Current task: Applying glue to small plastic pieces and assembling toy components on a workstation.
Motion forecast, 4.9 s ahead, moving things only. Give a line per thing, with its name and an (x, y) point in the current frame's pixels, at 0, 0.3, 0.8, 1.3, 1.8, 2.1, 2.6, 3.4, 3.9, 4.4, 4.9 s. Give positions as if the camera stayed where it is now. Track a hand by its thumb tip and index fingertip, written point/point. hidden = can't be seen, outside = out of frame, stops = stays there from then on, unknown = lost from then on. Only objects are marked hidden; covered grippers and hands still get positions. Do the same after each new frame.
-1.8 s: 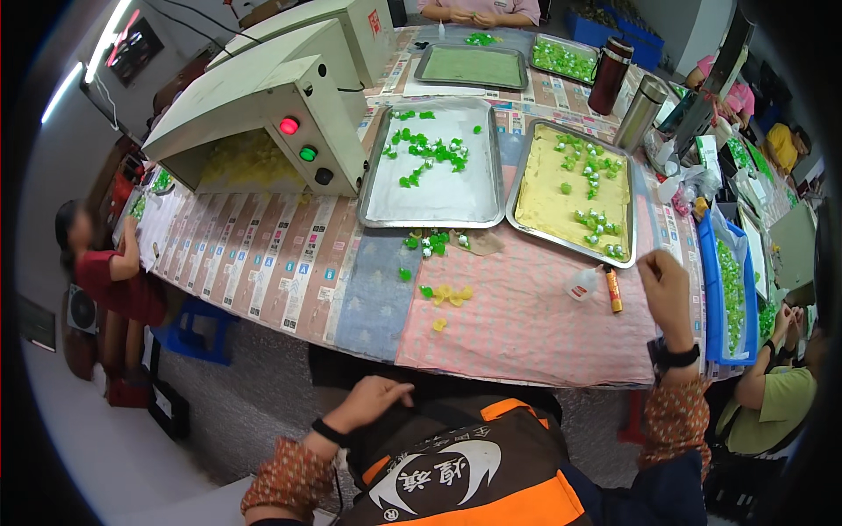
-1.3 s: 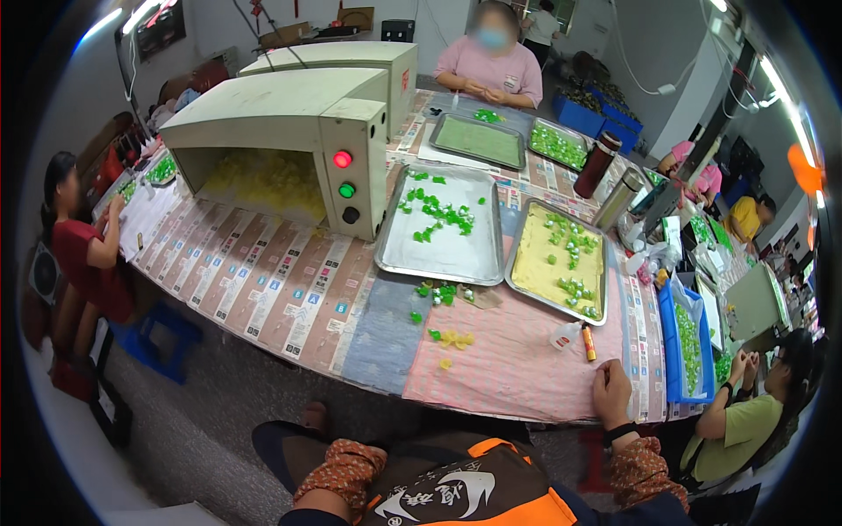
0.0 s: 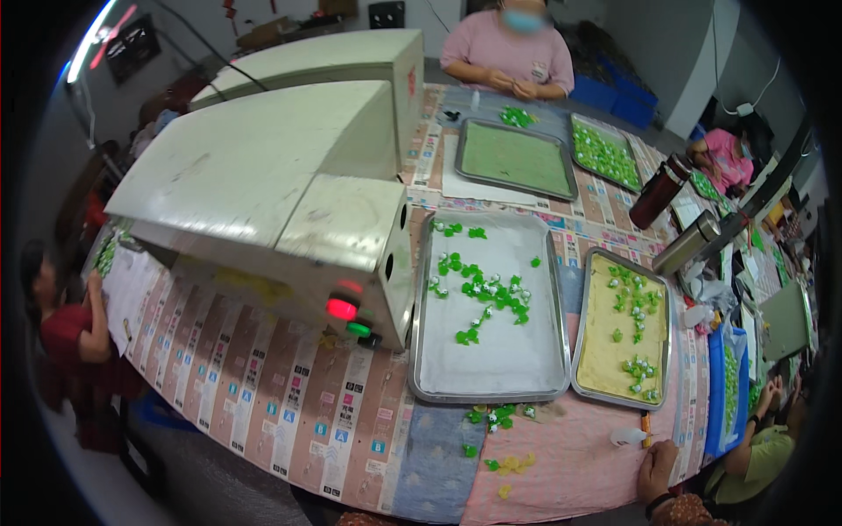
small white glue bottle: (626, 437) (626, 437) (626, 437) (626, 437) (628, 440) (618, 483) (563, 496) (520, 525) outside outside outside
yellow plastic shell piece: (510, 463) (510, 463) (510, 463) (510, 463) (510, 463) hidden hidden outside outside stops
left hand: (397, 409)/(398, 399) (405, 442)/(405, 428) (400, 515)/(390, 522) (435, 508)/(436, 498) (505, 460)/(509, 452) (505, 455)/(507, 451) (513, 462)/(520, 456) outside/(493, 522) outside/(482, 517) stops
right hand: (653, 454)/(653, 452) (648, 451)/(649, 450) (649, 447)/(655, 427) (630, 441)/(647, 409) (628, 431)/(630, 412) (617, 476)/(613, 456) (553, 491)/(555, 470) outside/(505, 512) outside/(515, 507) outside outside

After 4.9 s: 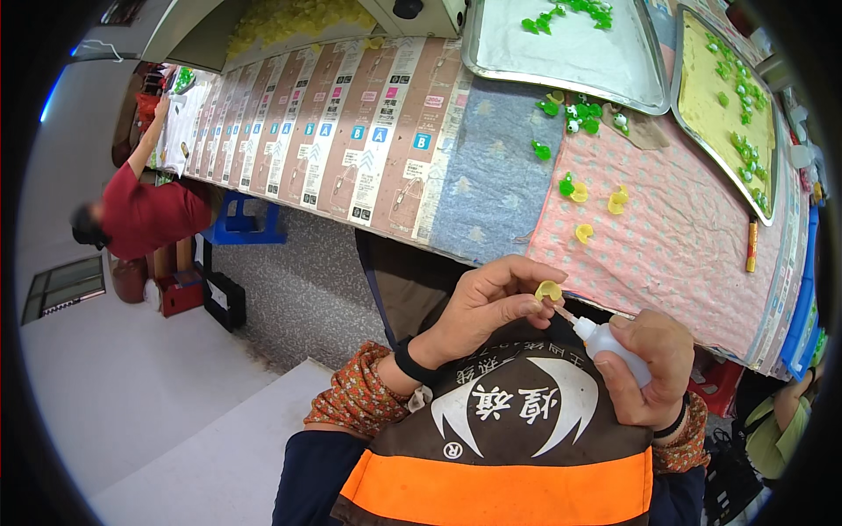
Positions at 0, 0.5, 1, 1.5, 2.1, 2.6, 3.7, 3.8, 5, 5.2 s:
small white glue bottle: (616, 352) (613, 350) (675, 310) (665, 289) (666, 287) (659, 292) (625, 267) (634, 263) (648, 275) (633, 279)
yellow plastic shell piece: (549, 292) (531, 324) (505, 329) (564, 252) hidden hidden (551, 257) (544, 243) (500, 159) (500, 159)
left hand: (534, 304)/(556, 275) (533, 307)/(552, 289) (506, 259)/(552, 264) (542, 209)/(556, 189) (577, 307)/(580, 288) (587, 282)/(579, 266) (545, 246)/(564, 245) (537, 231)/(558, 231) (592, 235)/(586, 228) (585, 268)/(590, 264)
right hand: (596, 357)/(613, 331) (592, 352)/(609, 328) (678, 324)/(669, 274) (648, 288)/(667, 254) (644, 287)/(661, 263) (636, 293)/(655, 268) (597, 270)/(620, 244) (603, 267)/(626, 242) (611, 282)/(644, 249) (595, 286)/(628, 252)

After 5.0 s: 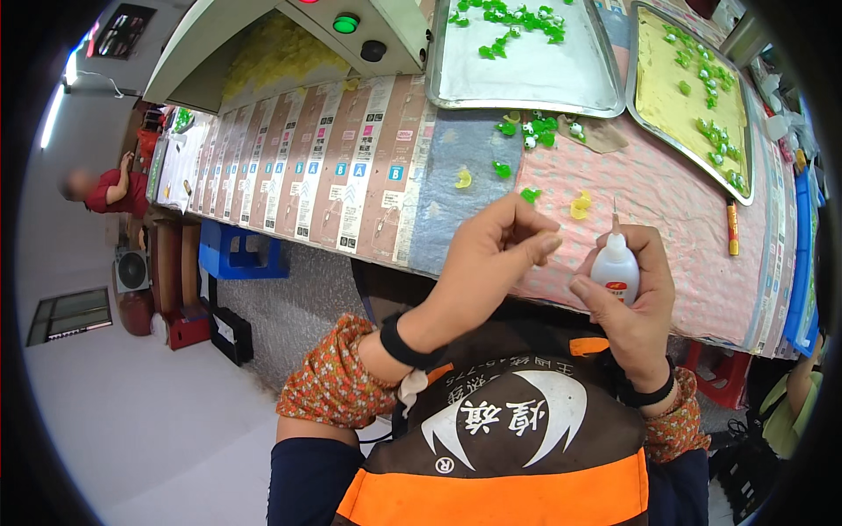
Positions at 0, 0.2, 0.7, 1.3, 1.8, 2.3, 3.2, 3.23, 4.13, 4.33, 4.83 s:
small white glue bottle: (614, 272) (599, 278) (571, 285) (594, 295) (572, 285) (572, 311) (575, 281) (574, 280) (599, 323) (589, 350) (581, 348)
yellow plastic shell piece: hidden hidden (540, 308) (522, 302) (534, 303) (538, 346) (534, 296) (533, 295) (508, 283) (512, 287) (516, 294)
left hand: (556, 241)/(550, 236) (550, 272)/(557, 269) (524, 298)/(534, 291) (511, 290)/(533, 278) (521, 291)/(532, 283) (528, 313)/(537, 309) (522, 304)/(529, 273) (522, 301)/(528, 270) (491, 284)/(513, 271) (496, 288)/(517, 273) (500, 296)/(523, 282)
right hand: (577, 283)/(608, 248) (561, 288)/(591, 252) (548, 298)/(564, 260) (566, 312)/(586, 267) (540, 297)/(563, 261) (540, 336)/(549, 293) (545, 291)/(567, 257) (546, 290)/(567, 255) (574, 336)/(591, 289) (563, 358)/(585, 318) (560, 356)/(576, 327)

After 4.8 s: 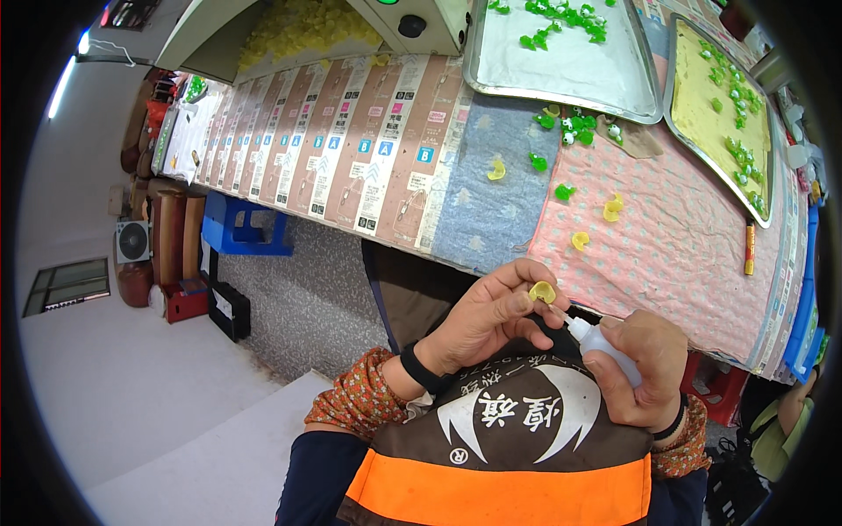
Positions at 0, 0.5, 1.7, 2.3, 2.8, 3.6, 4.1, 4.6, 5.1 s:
small white glue bottle: (606, 352) (603, 353) (605, 345) (605, 346) (607, 350) (589, 343) (591, 341) (589, 339) (700, 259)
yellow plastic shell piece: (542, 292) (544, 297) (541, 293) (537, 290) (527, 281) (522, 276) (528, 278) (526, 273) (528, 268)
left hand: (526, 293)/(548, 280) (530, 297)/(550, 285) (532, 297)/(546, 283) (531, 301)/(539, 276) (518, 292)/(531, 270) (503, 286)/(528, 260) (517, 292)/(529, 265) (518, 286)/(528, 261) (513, 276)/(532, 262)
right hand: (583, 359)/(604, 331) (580, 358)/(599, 329) (584, 345)/(602, 322) (585, 348)/(603, 324) (581, 353)/(604, 328) (565, 347)/(585, 322) (568, 343)/(589, 318) (567, 342)/(588, 312) (706, 258)/(720, 222)

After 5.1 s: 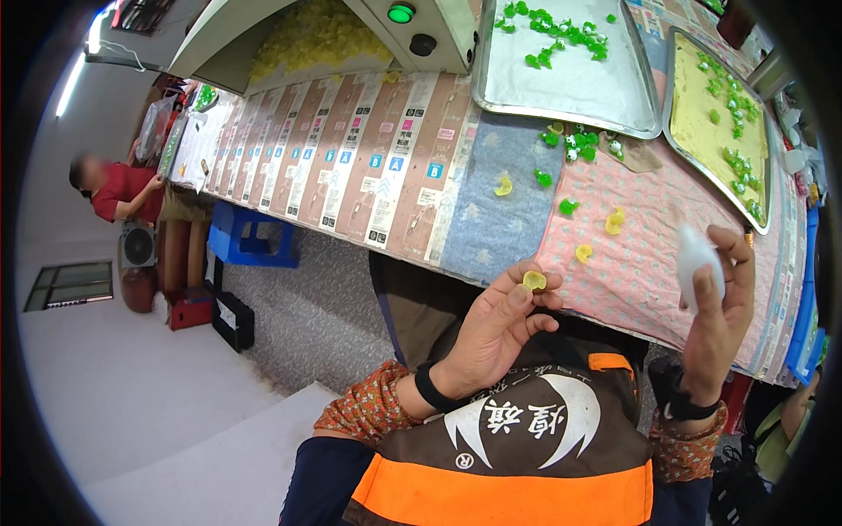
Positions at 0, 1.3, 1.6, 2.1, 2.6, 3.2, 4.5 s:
small white glue bottle: (699, 267) (715, 243) stops
yellow plastic shell piece: (534, 280) (513, 281) (514, 280) (530, 289) (543, 294) (553, 304) (560, 306)
green and white toy figure: (568, 208) (566, 202) (572, 227) (624, 274) (633, 271) (643, 268) (573, 312)
left hand: (520, 288)/(538, 275) (491, 284)/(518, 274) (494, 284)/(519, 272) (512, 292)/(535, 282) (525, 295)/(546, 289) (536, 307)/(557, 294) (550, 317)/(558, 291)
right hand: (705, 266)/(718, 231) (578, 211)/(566, 198) (585, 230)/(574, 220) (637, 266)/(639, 260) (607, 312)/(610, 298) (653, 273)/(659, 268) (587, 328)/(593, 316)

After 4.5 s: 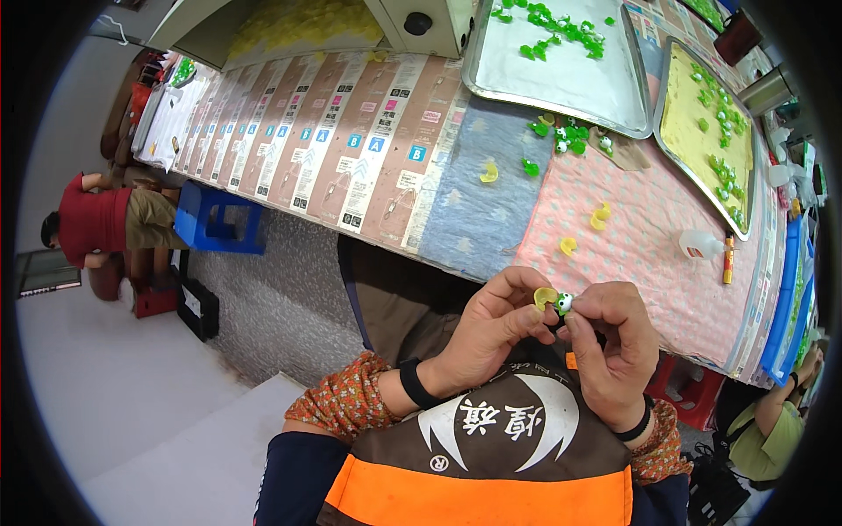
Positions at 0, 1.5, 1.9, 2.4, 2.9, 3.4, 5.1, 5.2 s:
yellow plastic shell piece: (545, 299) (546, 311) (551, 302) (546, 304) (549, 307) (551, 303) (552, 314) (552, 315)
left hand: (535, 309)/(542, 283) (547, 338)/(559, 289) (540, 314)/(558, 266) (538, 312)/(541, 285) (537, 306)/(542, 287) (543, 312)/(551, 280) (545, 321)/(555, 299) (545, 322)/(555, 301)

